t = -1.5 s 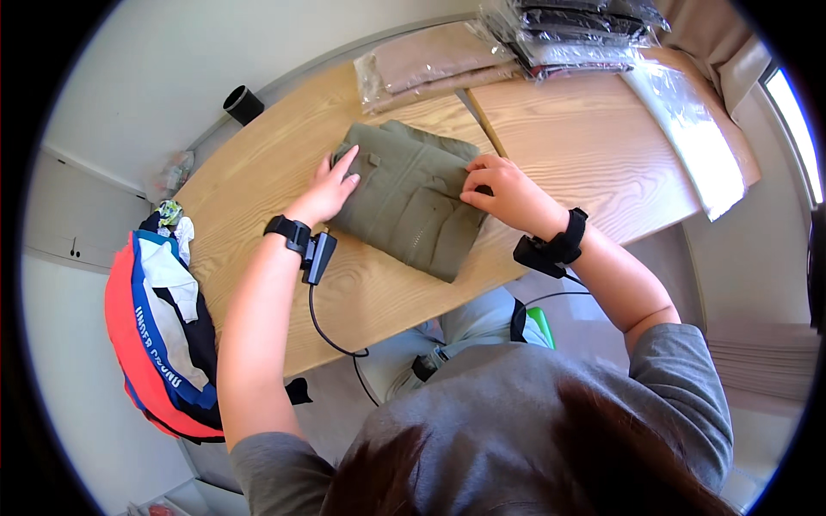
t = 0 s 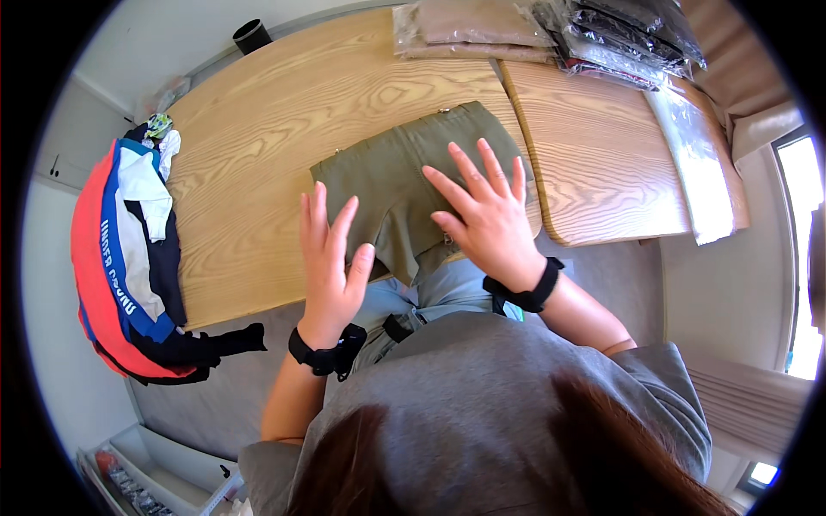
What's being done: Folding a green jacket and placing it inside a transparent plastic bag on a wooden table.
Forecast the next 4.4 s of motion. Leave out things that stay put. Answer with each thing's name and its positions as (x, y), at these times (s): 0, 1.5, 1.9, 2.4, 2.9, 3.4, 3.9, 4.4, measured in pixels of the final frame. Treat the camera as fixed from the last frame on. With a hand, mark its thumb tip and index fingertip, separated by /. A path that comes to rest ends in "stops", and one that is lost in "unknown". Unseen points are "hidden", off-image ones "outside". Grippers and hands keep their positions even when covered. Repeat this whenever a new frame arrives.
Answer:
olive green jacket: (413, 184) (413, 184) (413, 184) (413, 184) (413, 184) (435, 152) (443, 149) (438, 157)
transparent plastic bag: (692, 161) (718, 143) (528, 109) (352, 179) (296, 186) (280, 188) stops
left hand: (370, 250)/(356, 205) (391, 247)/(405, 204) (374, 253)/(354, 208) (301, 228)/(292, 203) (228, 245)/(204, 229) (353, 256)/(372, 209) (420, 206)/(445, 170) (446, 255)/(473, 220)
right hand: (440, 218)/(433, 176) (717, 143)/(718, 139) (427, 123)/(430, 117) (377, 220)/(361, 199) (514, 179)/(498, 197) (492, 165)/(485, 163) (486, 166)/(465, 158) (479, 168)/(462, 165)

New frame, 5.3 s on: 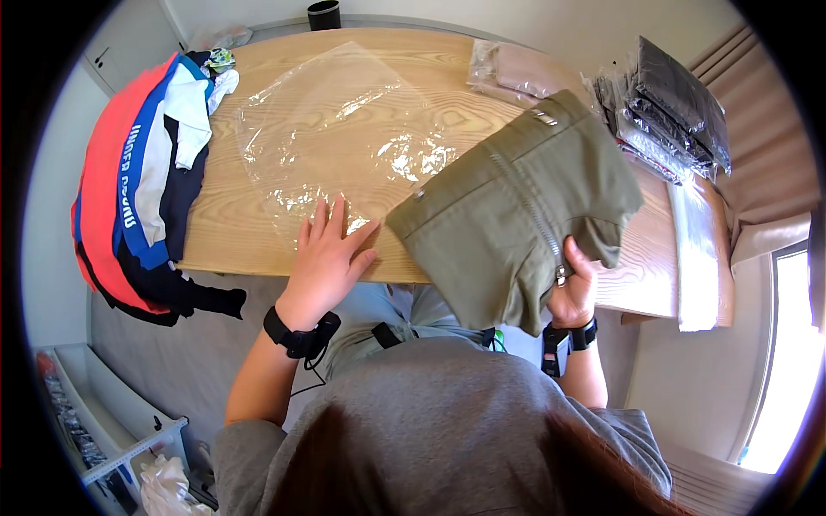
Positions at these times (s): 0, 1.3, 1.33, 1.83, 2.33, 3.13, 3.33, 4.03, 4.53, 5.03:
olive green jacket: (516, 213) (405, 234) (408, 226) (405, 208) (393, 204) (403, 195) (403, 195) (394, 198) stops
transparent plastic bag: (342, 142) (316, 134) (317, 133) (307, 138) (308, 142) (307, 136) stops
left hand: (367, 253)/(366, 216) (312, 234)/(328, 181) (312, 236)/(329, 183) (306, 235)/(296, 215) (299, 239)/(295, 238) (297, 231)/(293, 225) (294, 229)/(290, 224) (296, 234)/(278, 227) (304, 240)/(290, 232) (296, 230)/(294, 222)
right hand: (572, 242)/(548, 225) (450, 217)/(422, 218) (452, 211)/(422, 212) (449, 200)/(421, 200) (436, 190)/(416, 197) (443, 193)/(421, 196) (443, 192)/(429, 194) (368, 286)/(338, 240) (381, 271)/(338, 238) (377, 266)/(335, 241)

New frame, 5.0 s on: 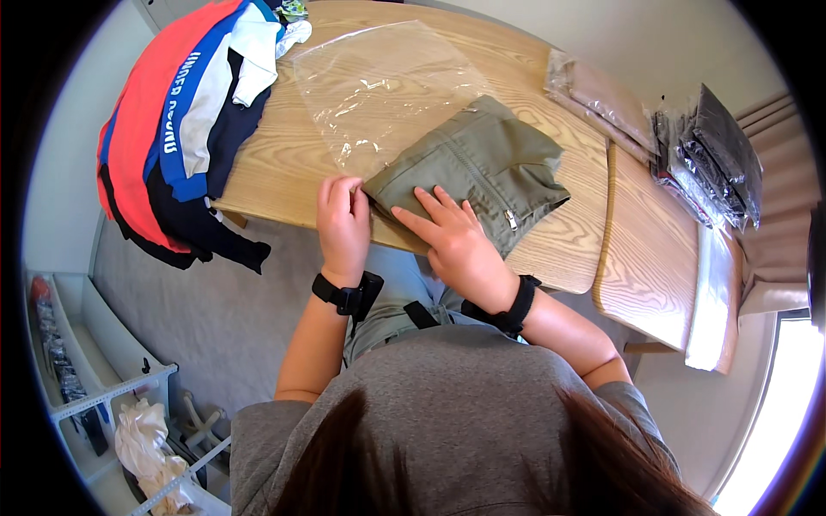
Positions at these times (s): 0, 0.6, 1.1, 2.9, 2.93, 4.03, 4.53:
olive green jacket: (467, 177) (466, 173) (459, 165) (432, 153) (431, 151) (401, 124) (434, 137)
transparent plastic bag: (387, 98) (385, 97) (384, 89) (387, 100) (387, 100) (389, 88) (428, 105)
left hand: (357, 190)/(358, 181) (363, 190)/(359, 184) (362, 192)/(357, 183) (484, 285)/(492, 247) (491, 277)/(496, 237) (460, 222)/(431, 171) (472, 243)/(459, 201)
right hand: (438, 242)/(403, 208) (415, 225)/(398, 194) (404, 211)/(388, 178) (479, 143)/(461, 139) (479, 140)/(460, 137) (436, 130)/(416, 131) (458, 151)/(437, 147)

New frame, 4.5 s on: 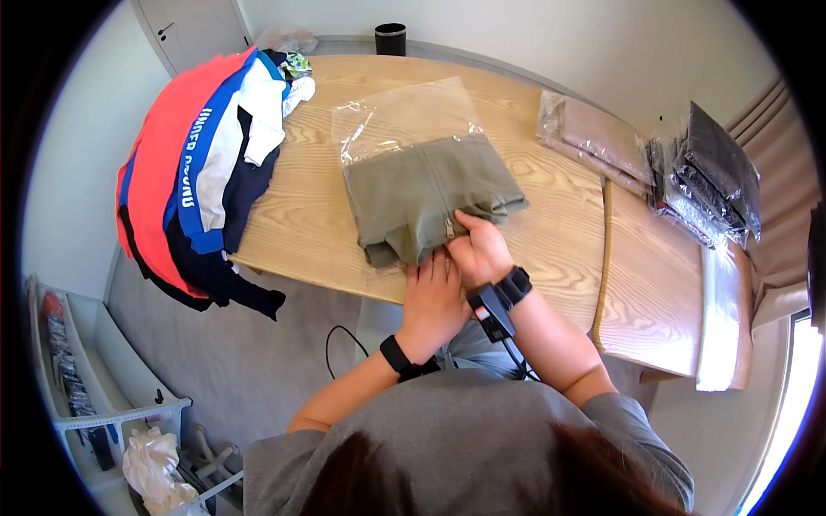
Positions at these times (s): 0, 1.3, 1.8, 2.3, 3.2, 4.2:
olive green jacket: (430, 196) (431, 148) (428, 132) (435, 132) (435, 136) (452, 181)
transparent plastic bag: (419, 168) (439, 179) (437, 172) (443, 169) (441, 179) (453, 232)
left hand: (471, 296)/(455, 256) (465, 305)/(458, 272) (466, 305)/(460, 270) (466, 306)/(464, 272) (464, 308)/(461, 274) (361, 236)/(354, 258)
right hand: (453, 208)/(434, 205) (439, 172)/(439, 169) (438, 157)/(441, 144) (422, 150)/(422, 147) (447, 187)/(459, 169) (547, 238)/(546, 250)

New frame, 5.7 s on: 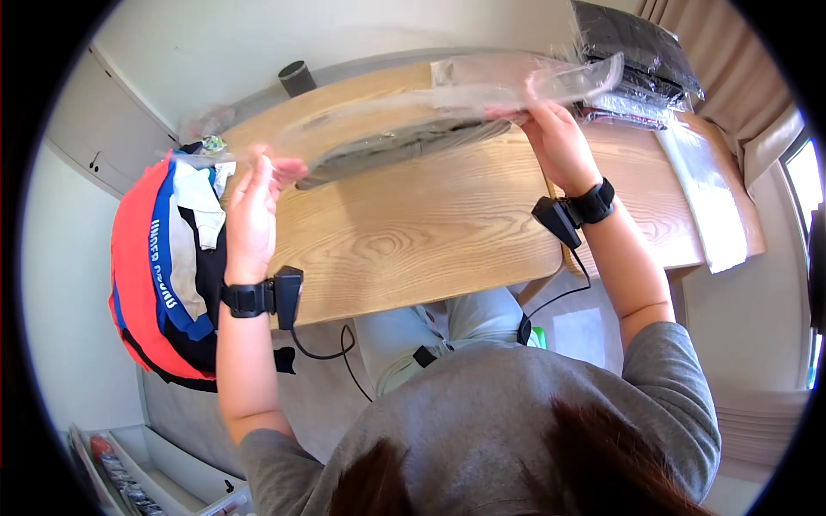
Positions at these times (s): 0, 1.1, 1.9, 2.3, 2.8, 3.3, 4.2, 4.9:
olive green jacket: (400, 144) (426, 228) (423, 221) stops
transparent plastic bag: (400, 126) (429, 231) (428, 216) (424, 222) (427, 231) (423, 224) stops
left hand: (259, 161)/(293, 165) (345, 272)/(356, 287) (415, 253)/(411, 212) (418, 269)/(409, 217) (419, 274)/(409, 224) (417, 263)/(407, 216) (407, 269)/(408, 228) (364, 252)/(365, 229)
right hand: (529, 88)/(493, 114) (523, 217)/(520, 236) (423, 244)/(420, 210) (438, 250)/(422, 214) unknown

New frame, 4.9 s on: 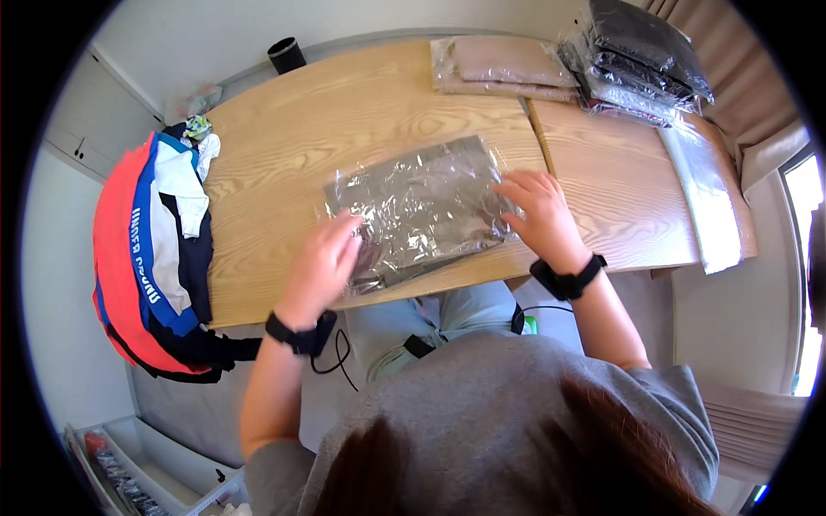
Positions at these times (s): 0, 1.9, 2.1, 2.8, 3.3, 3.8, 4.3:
olive green jacket: (417, 213) (431, 232) (422, 231) (422, 231) (422, 231) (424, 233) (443, 199)
transparent plastic bag: (417, 213) (431, 232) (422, 231) (422, 231) (422, 231) (424, 233) (443, 199)
left hand: (359, 242)/(359, 217) (344, 254)/(327, 260) (378, 264)/(367, 234) (416, 290)/(422, 237) (408, 284)/(410, 229) (330, 248)/(318, 238) (376, 232)/(360, 216)
right hand: (507, 216)/(498, 188) (510, 218)/(515, 195) (475, 260)/(463, 216) (462, 276)/(439, 233) (474, 288)/(440, 229) (503, 272)/(508, 201) (526, 229)/(552, 198)

